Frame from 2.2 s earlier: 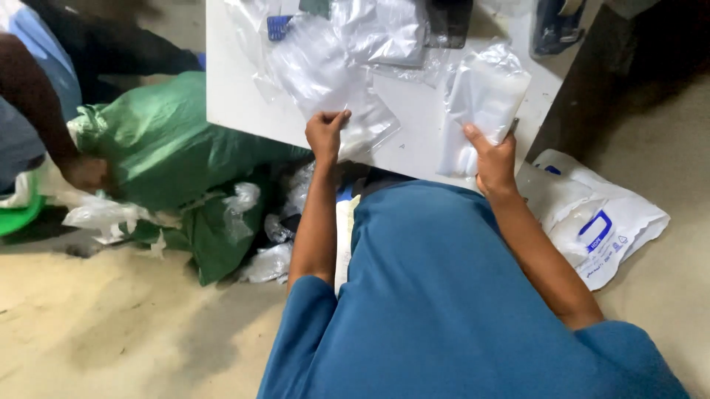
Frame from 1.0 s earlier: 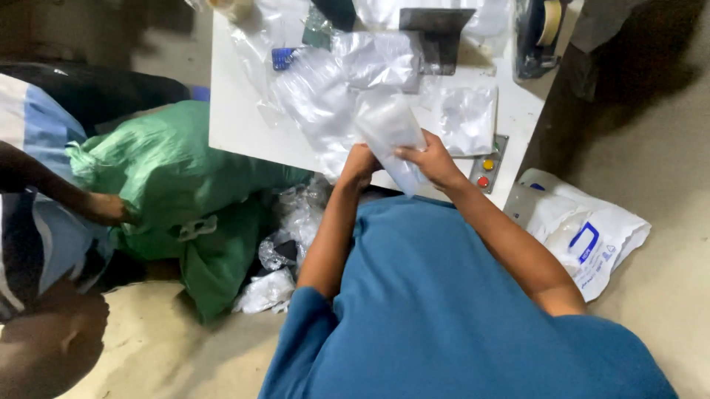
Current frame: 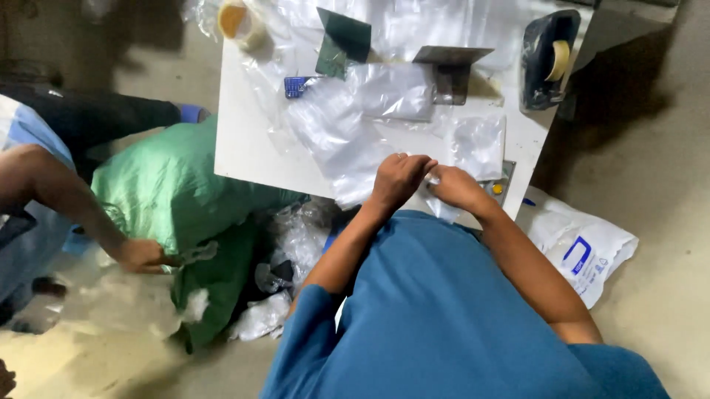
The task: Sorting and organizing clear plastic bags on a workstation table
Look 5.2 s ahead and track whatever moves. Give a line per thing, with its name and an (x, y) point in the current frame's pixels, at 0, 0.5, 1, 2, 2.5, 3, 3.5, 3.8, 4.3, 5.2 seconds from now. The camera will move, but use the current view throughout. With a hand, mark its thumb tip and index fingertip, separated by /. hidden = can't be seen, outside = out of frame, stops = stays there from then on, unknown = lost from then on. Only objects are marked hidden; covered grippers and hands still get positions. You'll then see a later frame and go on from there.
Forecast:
stack of clear plastic bags: (440, 197) (453, 194) (440, 184) (414, 173) (422, 189) (422, 189) (422, 189) (422, 189) (422, 189) (421, 171)
stack of clear plastic bags: (338, 139) (338, 139) (338, 139) (322, 123) (354, 118) (349, 115) (432, 192) (438, 201) (442, 133) (419, 153)
single clear plastic bag: (405, 150) (412, 145) (416, 134) hidden hidden hidden hidden hidden hidden hidden
left hand: (432, 159)/(427, 153) (451, 162)/(454, 160) (441, 154)/(439, 147) (367, 130)/(350, 127) (362, 133)/(339, 133) (352, 123)/(345, 116) (415, 203)/(401, 228) (422, 207)/(412, 173) (433, 147)/(406, 135) (407, 166)/(399, 143)
right hand: (431, 182)/(424, 171) (440, 172)/(440, 172) (444, 159)/(440, 156) (463, 175)/(460, 165) (457, 159)/(459, 146) (445, 159)/(451, 142) (460, 193)/(460, 170) (465, 220)/(454, 212) (446, 153)/(455, 141) (429, 167)/(437, 151)

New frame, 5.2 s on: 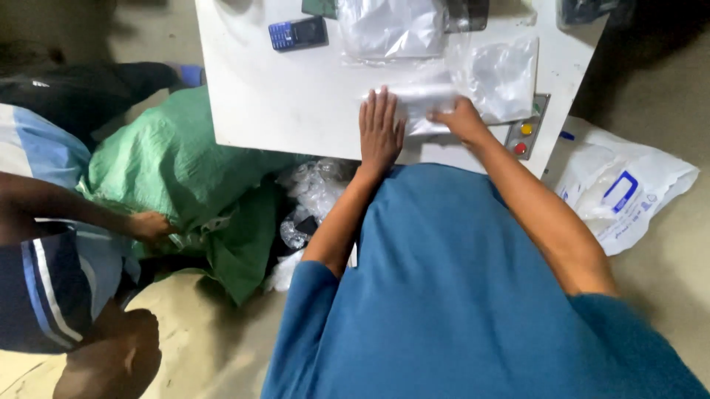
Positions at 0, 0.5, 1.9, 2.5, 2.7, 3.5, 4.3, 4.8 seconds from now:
stack of clear plastic bags: (419, 102) (405, 108) (513, 89) (420, 94) (419, 101) (425, 105) (436, 118) (440, 101)
single clear plastic bag: hidden hidden outside (354, 113) (355, 111) (348, 117) (408, 117) (370, 109)
left hand: (407, 119)/(394, 95) (402, 127)/(394, 97) outside (337, 122)/(338, 124) (341, 127)/(339, 131) (310, 135)/(312, 138) (404, 80)/(403, 83) (429, 98)/(427, 97)
right hand: (434, 116)/(441, 96) (407, 113)/(441, 97) (544, 94)/(544, 98) (437, 84)/(436, 87) (427, 95)/(433, 92) (435, 100)/(443, 97) (455, 117)/(451, 108) (435, 121)/(434, 103)

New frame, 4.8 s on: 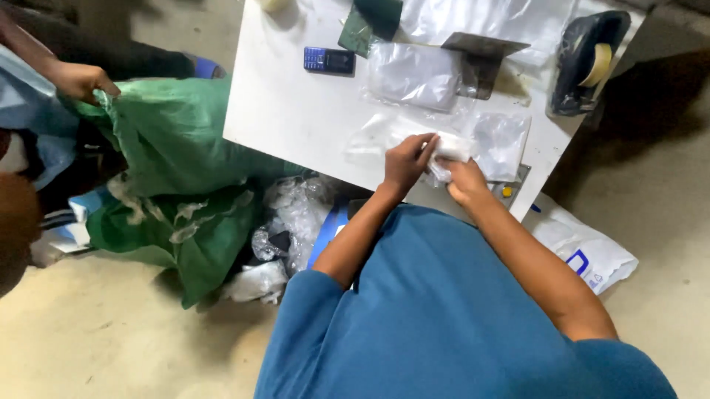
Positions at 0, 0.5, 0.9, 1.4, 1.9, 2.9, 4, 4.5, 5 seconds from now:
stack of clear plastic bags: (442, 147) (402, 145) (398, 147) (406, 164) (410, 152) (414, 170) (487, 153) (499, 141) (499, 141)
single clear plastic bag: (383, 139) (394, 142) (392, 150) (406, 164) (410, 152) (414, 170) (488, 153) hidden hidden
stack of clear plastic bags: hidden hidden hidden hidden hidden hidden hidden (495, 39) (603, 48)
left hand: (437, 141)/(434, 140) (451, 162)/(453, 156) (409, 164)/(404, 152) (403, 163)/(402, 146) (392, 144)/(394, 136) (417, 157)/(410, 155) (474, 110)/(468, 109) outside (269, 2)/outside
right hand: (434, 164)/(435, 148) (435, 164)/(432, 161) (416, 155)/(421, 145) (394, 180)/(415, 133) (386, 180)/(388, 158) (525, 116)/(530, 110) (498, 133)/(504, 127) (520, 41)/(533, 71) (625, 72)/(643, 74)

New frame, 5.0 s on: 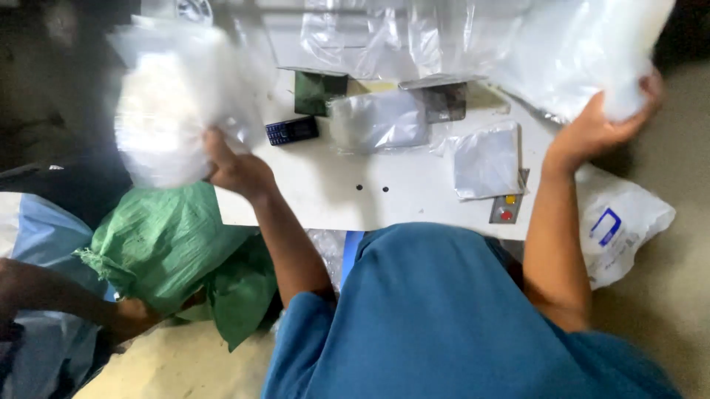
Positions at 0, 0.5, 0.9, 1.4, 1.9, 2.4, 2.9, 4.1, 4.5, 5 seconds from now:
stack of clear plastic bags: (582, 55) (522, 194) (421, 305) (430, 279) (402, 209) (437, 217) (432, 232) (437, 216) (418, 232) (393, 235)
stack of clear plastic bags: (177, 105) (333, 165) (321, 177) (320, 189) stops
single clear plastic bag: hidden hidden hidden hidden hidden hidden (368, 188) (362, 198) (369, 203) (374, 206)
left hand: (215, 132)/(202, 123) (312, 173)/(307, 156) (399, 250)/(357, 219) (409, 271)/(389, 228) (405, 196)/(406, 190) (379, 192)/(374, 192) (364, 192)/(360, 193) (347, 189)/(342, 192) (355, 183)/(351, 185) (368, 178)/(375, 184)
right hand: (614, 79)/(635, 83) (566, 127)/(612, 101) (454, 307)/(448, 294) (449, 232)/(427, 239) (411, 212)/(415, 193) (432, 201)/(446, 184) (428, 210)/(447, 194) (431, 201)/(446, 191) (412, 216)/(424, 203) (398, 217)/(401, 195)

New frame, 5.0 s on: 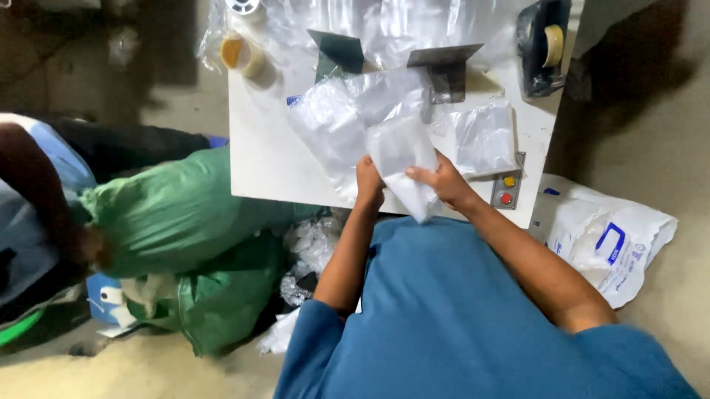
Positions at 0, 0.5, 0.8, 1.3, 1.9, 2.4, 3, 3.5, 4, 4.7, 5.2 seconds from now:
stack of clear plastic bags: (403, 161) (403, 161) (387, 148) (397, 187) (397, 187) (397, 187) (397, 187) (397, 187) hidden hidden hidden
stack of clear plastic bags: (333, 133) (333, 133) (333, 133) (346, 131) (418, 189) (418, 188) (427, 144) (394, 157) (395, 167) (462, 146) (512, 134)
single clear plastic bag: (383, 177) (394, 141) (389, 148) hidden hidden hidden hidden hidden hidden hidden hidden
left hand: (379, 149)/(385, 156) (400, 154)/(399, 152) (445, 168)/(446, 163) (350, 137)/(342, 144) (412, 209)/(399, 226) (413, 196)/(396, 178) (403, 174)/(385, 161) (385, 178)/(376, 170) (399, 187)/(387, 162) (396, 118)/(398, 110) (401, 3)/(410, 12)
right hand: (406, 172)/(410, 155) (412, 160)/(407, 153) (420, 170)/(414, 162) (452, 160)/(458, 142) (453, 196)/(453, 179) (457, 170)/(424, 173) (428, 161)/(440, 150) (403, 168)/(410, 160) (404, 170)/(426, 153) (435, 176)/(441, 153) (483, 176)/(488, 150)

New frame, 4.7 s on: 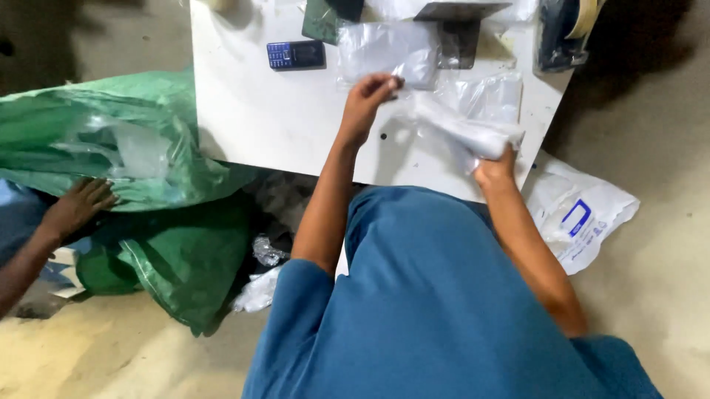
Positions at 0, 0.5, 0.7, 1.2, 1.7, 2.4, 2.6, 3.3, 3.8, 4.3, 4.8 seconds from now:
stack of clear plastic bags: (466, 129) (520, 124) (515, 122) (407, 103) (413, 134) (398, 139) (440, 127) (426, 133) (420, 133) (384, 126) (386, 143)
single clear plastic bag: hidden hidden outside (351, 126) (329, 130) (370, 130) (357, 143) (370, 128) (367, 137) (376, 123) (386, 142)
left hand: (393, 85)/(395, 75) outside outside (336, 127)/(333, 128) (319, 150)/(316, 153) (364, 121)/(364, 126) (388, 119)/(389, 126) (397, 115)/(397, 117) (426, 131)/(423, 130) (442, 146)/(440, 147) (387, 132)/(388, 112)
right hand: (428, 155)/(437, 128) (477, 158)/(485, 128) (477, 153)/(485, 125) (419, 134)/(422, 109) (420, 154)/(423, 127) (431, 155)/(447, 129) (445, 158)/(456, 139) (419, 140)/(425, 125) (413, 139)/(420, 134) (419, 143)/(410, 139) (390, 126)/(391, 104)

